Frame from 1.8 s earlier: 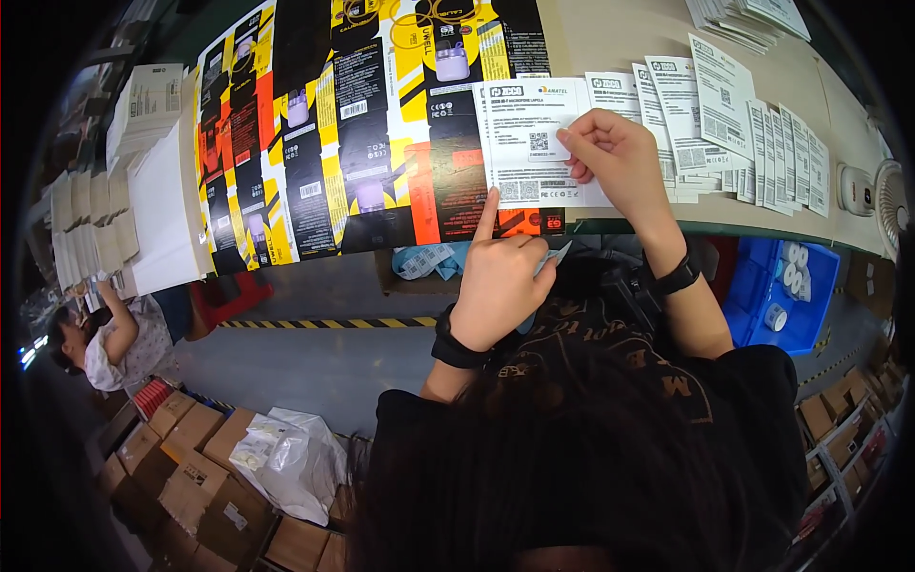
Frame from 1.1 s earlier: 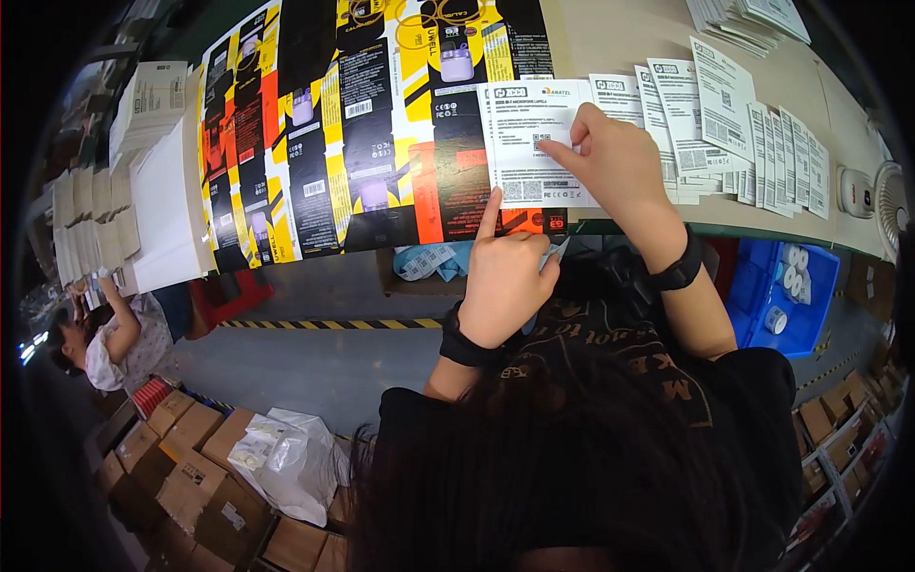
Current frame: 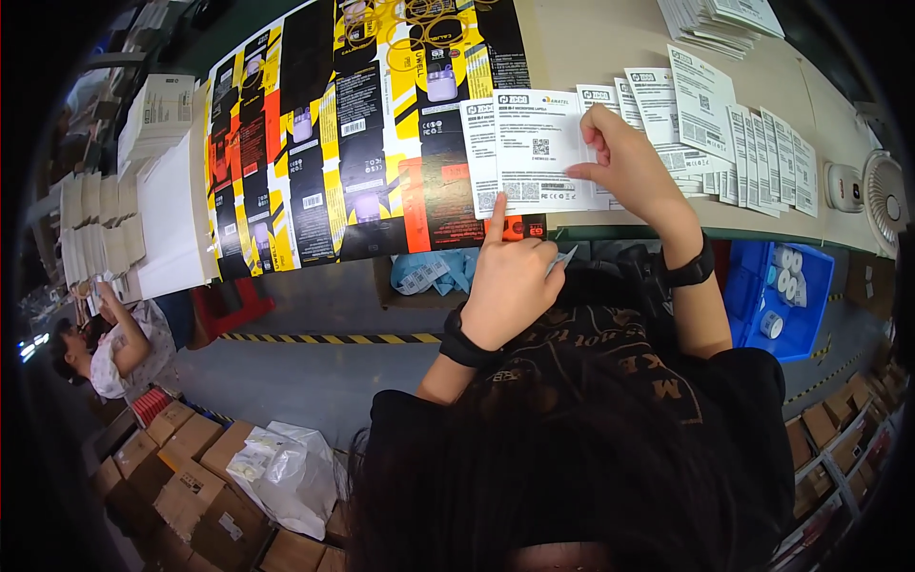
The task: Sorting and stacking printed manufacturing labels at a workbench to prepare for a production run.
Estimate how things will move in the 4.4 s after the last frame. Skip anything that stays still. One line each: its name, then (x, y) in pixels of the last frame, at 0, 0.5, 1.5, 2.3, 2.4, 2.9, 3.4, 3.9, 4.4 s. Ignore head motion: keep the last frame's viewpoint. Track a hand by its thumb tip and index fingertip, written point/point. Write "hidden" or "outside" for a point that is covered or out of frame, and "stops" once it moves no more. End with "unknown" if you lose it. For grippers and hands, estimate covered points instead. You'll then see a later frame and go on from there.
blue backing strip of QR stickers: (562, 260) (559, 265) (554, 243) (549, 244) (549, 247) (565, 269) (564, 271) (559, 270) (565, 275)
white printed card: (552, 152) (577, 136) (587, 129) hidden hidden hidden hidden hidden hidden
white printed card: (480, 157) (480, 157) (480, 157) (480, 157) (480, 157) (480, 157) (480, 157) (525, 161) (524, 164)
QR code sticker: hidden hidden hidden (588, 157) (563, 158) (528, 161) (529, 162) (525, 163) (520, 165)
QR code sticker: hidden hidden (603, 164) (602, 87) (570, 91) (528, 106) (529, 106) (507, 98) (514, 72)
left hand: (559, 265)/(544, 269) (552, 269)/(537, 273) (566, 249)/(554, 225) (555, 237)/(536, 238) (553, 242)/(534, 245) (561, 264)/(544, 271) stops
right hand: (570, 164)/(593, 142) (553, 210)/(524, 160) (603, 188)/(611, 157) (595, 163)/(607, 108) (578, 153)/(588, 102) (539, 156)/(545, 115) (540, 157)/(544, 115) (524, 162)/(531, 96) (536, 176)/(532, 100)

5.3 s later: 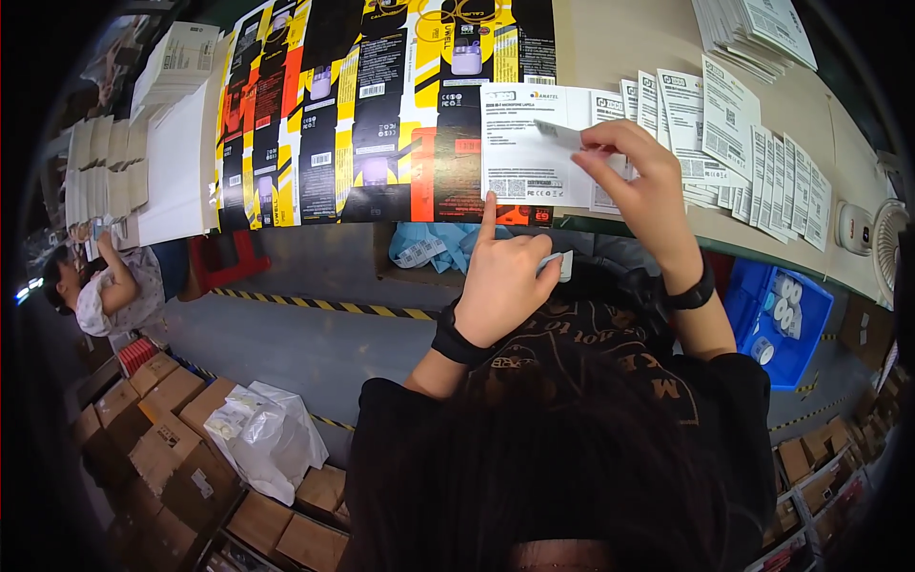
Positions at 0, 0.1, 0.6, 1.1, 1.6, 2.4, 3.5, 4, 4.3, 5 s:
blue backing strip of QR stickers: (559, 265) (560, 265) (562, 268) (562, 269) (562, 269) (557, 265) (556, 258) (553, 258) (552, 254) (543, 231)
white printed card: (536, 144) (536, 144) (536, 144) (536, 144) (536, 144) (536, 144) (617, 129) (622, 121) hidden hidden
QR code sticker: (556, 133) (549, 141) (533, 146) (535, 147) (534, 148) (532, 145) hidden hidden hidden hidden
left hand: (555, 257)/(539, 263) (555, 257)/(538, 264) (557, 261)/(541, 268) (556, 263)/(541, 268) (554, 263)/(541, 268) (554, 254)/(537, 258) (550, 252)/(536, 254) (546, 253)/(534, 256) (548, 256)/(535, 260) (569, 232)/(558, 216)
right hand: (577, 163)/(574, 131) (570, 152)/(570, 141) (548, 145)/(553, 152) (548, 143)/(555, 152) (547, 143)/(552, 153) (546, 140)/(591, 143) (536, 196)/(504, 158) (597, 199)/(581, 151) (592, 230)/(585, 180) (591, 208)/(595, 199)

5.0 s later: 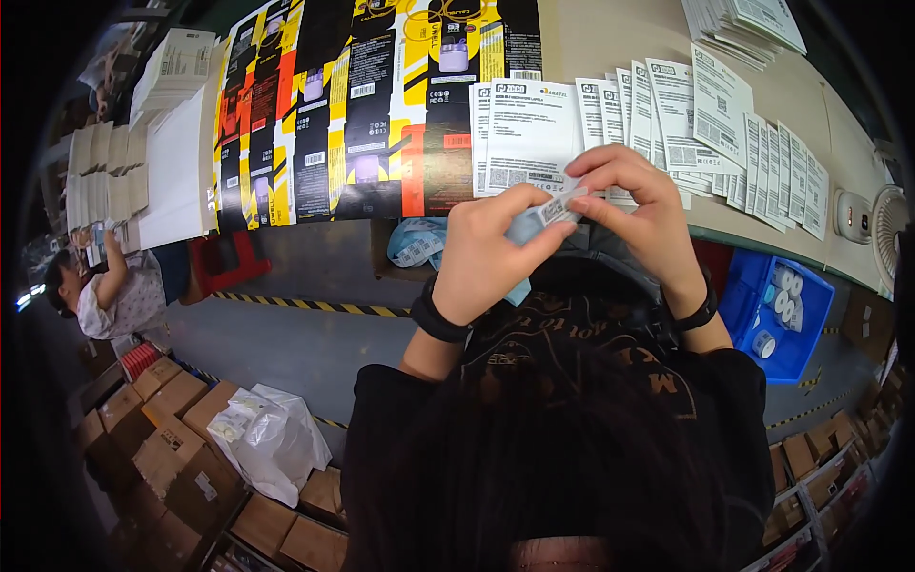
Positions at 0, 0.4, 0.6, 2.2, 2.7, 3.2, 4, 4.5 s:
blue backing strip of QR stickers: (532, 223) (524, 217) (520, 210) (558, 250) (558, 250) (556, 245) (539, 252) (539, 251)
white printed card: (535, 137) (535, 137) (535, 137) (535, 137) (535, 137) (534, 150) (552, 141) (566, 131)
QR code sticker: hidden (565, 201) (551, 198) (542, 151) (542, 151) (538, 151) (575, 145) hidden
QR code sticker: (559, 207) (584, 101) (550, 130) (561, 99) (557, 105) (558, 89) (503, 150) (516, 143)
left hand: (558, 224)/(546, 208) (550, 219)/(536, 214) (543, 188)/(526, 170) (559, 252)/(541, 254) (559, 252)/(541, 254) (555, 246)/(539, 250) (539, 250)/(527, 254) (537, 252)/(525, 253)
right hand: (579, 199)/(583, 190) (592, 191)/(596, 126) (570, 215)/(568, 138) (562, 143)/(576, 109) (560, 146)/(574, 113) (557, 135)/(576, 94) (539, 213)/(517, 150) (551, 214)/(539, 144)

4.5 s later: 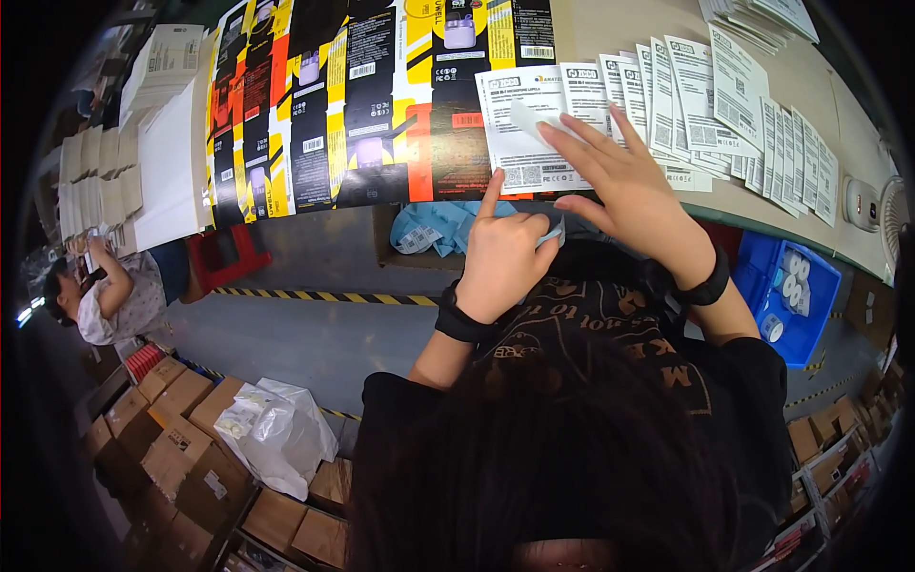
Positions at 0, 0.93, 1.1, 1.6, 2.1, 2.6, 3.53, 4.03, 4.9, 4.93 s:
blue backing strip of QR stickers: (553, 233) (554, 232) (555, 232) (555, 234) (555, 230) (556, 229) (581, 228) (578, 227) (570, 229) (569, 220)
white printed card: (586, 107) (596, 85) (596, 85) hidden hidden hidden hidden hidden hidden hidden
white printed card: (526, 132) (526, 132) (526, 132) (526, 132) (526, 132) (541, 134) (618, 101) (615, 114) stops
QR code sticker: (529, 120) (545, 130) (546, 131) (545, 132) (542, 129) (542, 128) hidden hidden hidden hidden
left hand: (551, 234)/(539, 236) (552, 234)/(538, 238) (552, 234)/(537, 239) (552, 236)/(539, 239) (556, 232)/(542, 238) (555, 231)/(541, 233) (579, 234)/(566, 236) (579, 234)/(563, 235) (587, 247)/(569, 239) (583, 231)/(564, 222)
right hand: (568, 195)/(555, 121) (558, 128)/(564, 133) (556, 127)/(564, 135) (555, 126)/(566, 135) (541, 131)/(572, 128) (568, 134)/(589, 114) (560, 176)/(527, 141) (562, 179)/(524, 152) (613, 225)/(596, 183) (613, 224)/(598, 185)

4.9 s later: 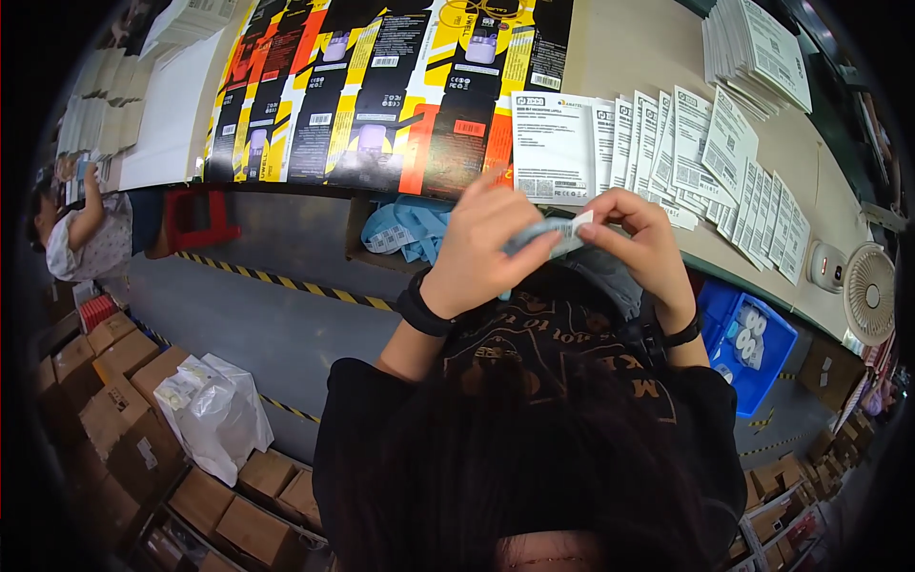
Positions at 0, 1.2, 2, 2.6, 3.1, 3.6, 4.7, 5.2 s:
blue backing strip of QR stickers: (543, 236) (536, 255) (535, 260) (536, 264) (455, 229) (503, 203) (574, 210) (533, 172)
white printed card: (555, 149) (551, 154) (549, 154) (553, 153) (544, 150) (552, 129) hidden hidden
QR code sticker: (575, 230) (558, 153) (556, 156) (556, 153) (556, 153) hidden hidden hidden
bunch of white printed cards: (712, 169) (712, 169) (712, 169) (712, 169) (712, 169) (688, 169) (658, 126) (640, 61)
left hand: (555, 247)/(539, 236) (574, 244)/(547, 239) (576, 248)/(546, 243) (577, 239)/(544, 237) (450, 156)/(457, 144) (534, 117)/(540, 134) (636, 142)/(625, 127) (592, 91)/(588, 66)
right hand: (583, 246)/(575, 209) (572, 149)/(575, 153) (555, 154)/(584, 160) (569, 149)/(605, 142) (793, 251)/(791, 242) (760, 231)/(787, 234) (701, 174)/(733, 161) (692, 118)/(684, 89)

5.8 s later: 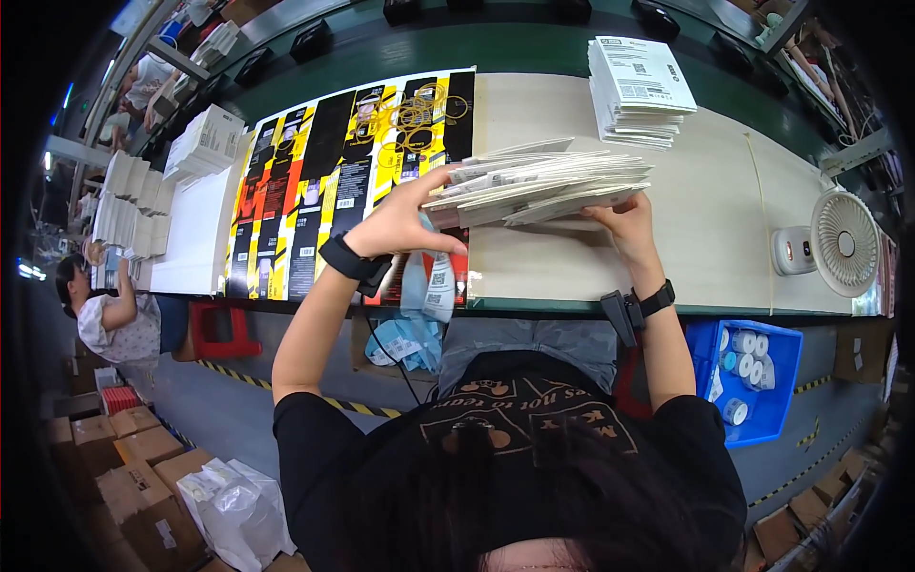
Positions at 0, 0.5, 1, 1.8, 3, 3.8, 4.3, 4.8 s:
blue backing strip of QR stickers: (432, 283) (431, 282) (443, 285) (459, 278) (454, 283) (474, 268) (478, 268) (481, 222)
bunch of white printed cards: (540, 183) (540, 191) (543, 192) (532, 180) (524, 177) (518, 162) (521, 157) (530, 91)
left hand: (463, 250)/(468, 169) (473, 250)/(462, 164) (490, 259)/(480, 165) (502, 226)/(472, 146) (489, 208)/(462, 132) (508, 197)/(481, 150) (509, 191)/(480, 152) (507, 93)/(483, 80)
right hand: (583, 210)/(593, 182) (577, 235)/(617, 148) (572, 241)/(605, 151) (547, 228)/(580, 136) (527, 206)/(545, 157) (537, 186)/(540, 108) (533, 175)/(560, 128) (530, 75)/(551, 82)

